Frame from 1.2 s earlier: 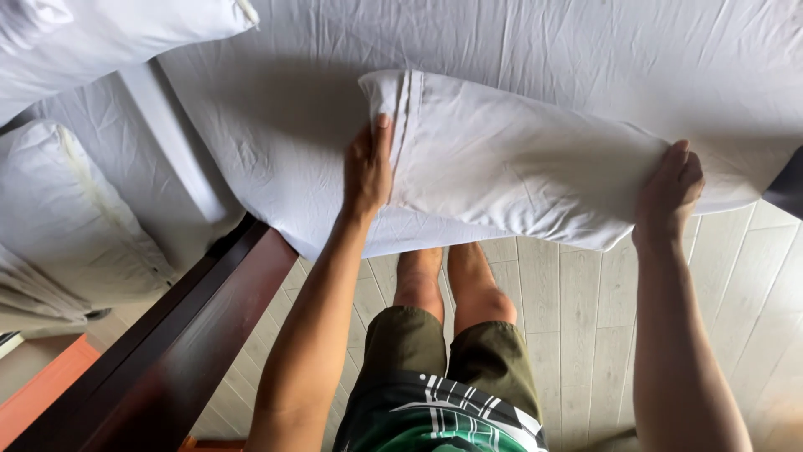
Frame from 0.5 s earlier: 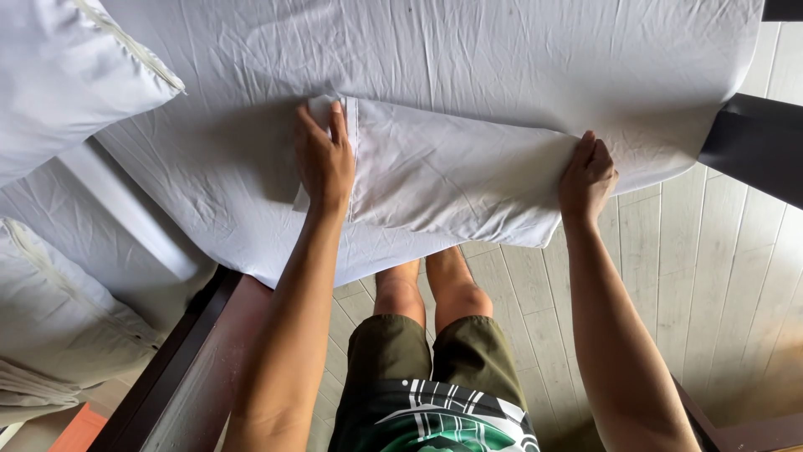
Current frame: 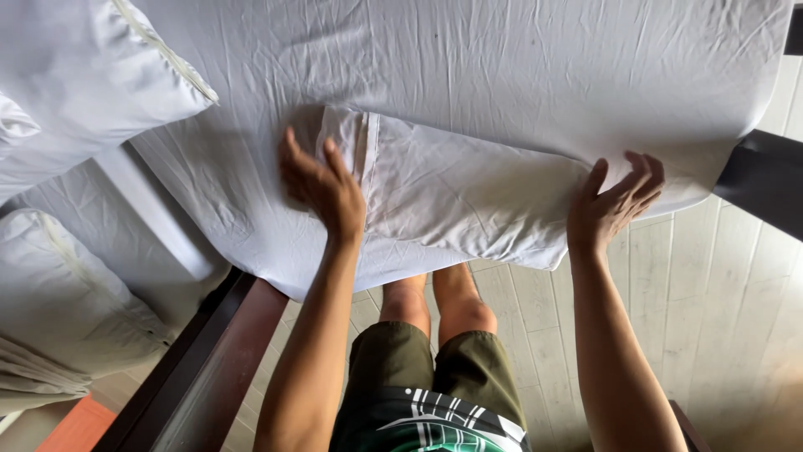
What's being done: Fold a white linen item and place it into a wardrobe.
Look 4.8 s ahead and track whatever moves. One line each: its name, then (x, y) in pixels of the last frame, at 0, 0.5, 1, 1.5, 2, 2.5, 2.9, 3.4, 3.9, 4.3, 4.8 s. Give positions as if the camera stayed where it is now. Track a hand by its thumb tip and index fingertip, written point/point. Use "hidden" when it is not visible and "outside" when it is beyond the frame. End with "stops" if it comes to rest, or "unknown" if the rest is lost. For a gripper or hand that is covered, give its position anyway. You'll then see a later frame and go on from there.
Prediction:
folded white linen: (458, 188) (448, 183) (427, 191) (395, 160) (442, 98) (444, 110) (441, 115) (442, 130) (442, 191) (447, 209) (440, 173)
left hand: (334, 146)/(295, 133) (437, 235)/(416, 240) (429, 238)/(410, 230) (392, 249)/(391, 239) (429, 231)/(399, 223) (444, 268)/(393, 231) (461, 257)/(462, 250) (468, 251)/(465, 254) (437, 254)/(437, 237) (412, 252)/(417, 258) (419, 276)/(403, 275)
right hand: (603, 160)/(620, 155) (470, 186)/(492, 136) (469, 197)/(489, 178) (485, 253)/(491, 201) (464, 220)/(491, 194) (474, 265)/(516, 206) (487, 255)/(487, 253) (486, 251)/(486, 255) (485, 243)/(482, 236) (485, 254)/(489, 263) (493, 258)/(502, 256)

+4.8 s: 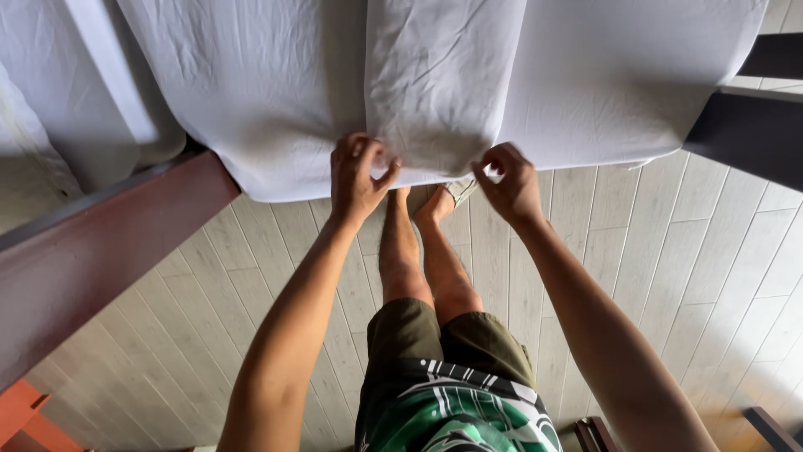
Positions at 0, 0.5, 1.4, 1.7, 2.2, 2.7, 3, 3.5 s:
folded white linen: (442, 50) (447, 37) (444, 64) (444, 61) (444, 64) (434, 63) (416, 97) (410, 142)
left hand: (398, 162)/(381, 156) (416, 144)/(381, 127) (404, 212)/(382, 200) (392, 170)/(361, 159) (418, 117)/(401, 102) (398, 139)/(398, 112) (384, 179)/(392, 149) (374, 253)/(373, 207)
right hand: (476, 165)/(486, 164) (459, 113)/(483, 108) (465, 184)/(490, 177) (495, 119)/(521, 110) (474, 101)/(476, 115) (470, 116)/(464, 128) (468, 163)/(459, 157) (465, 242)/(463, 179)

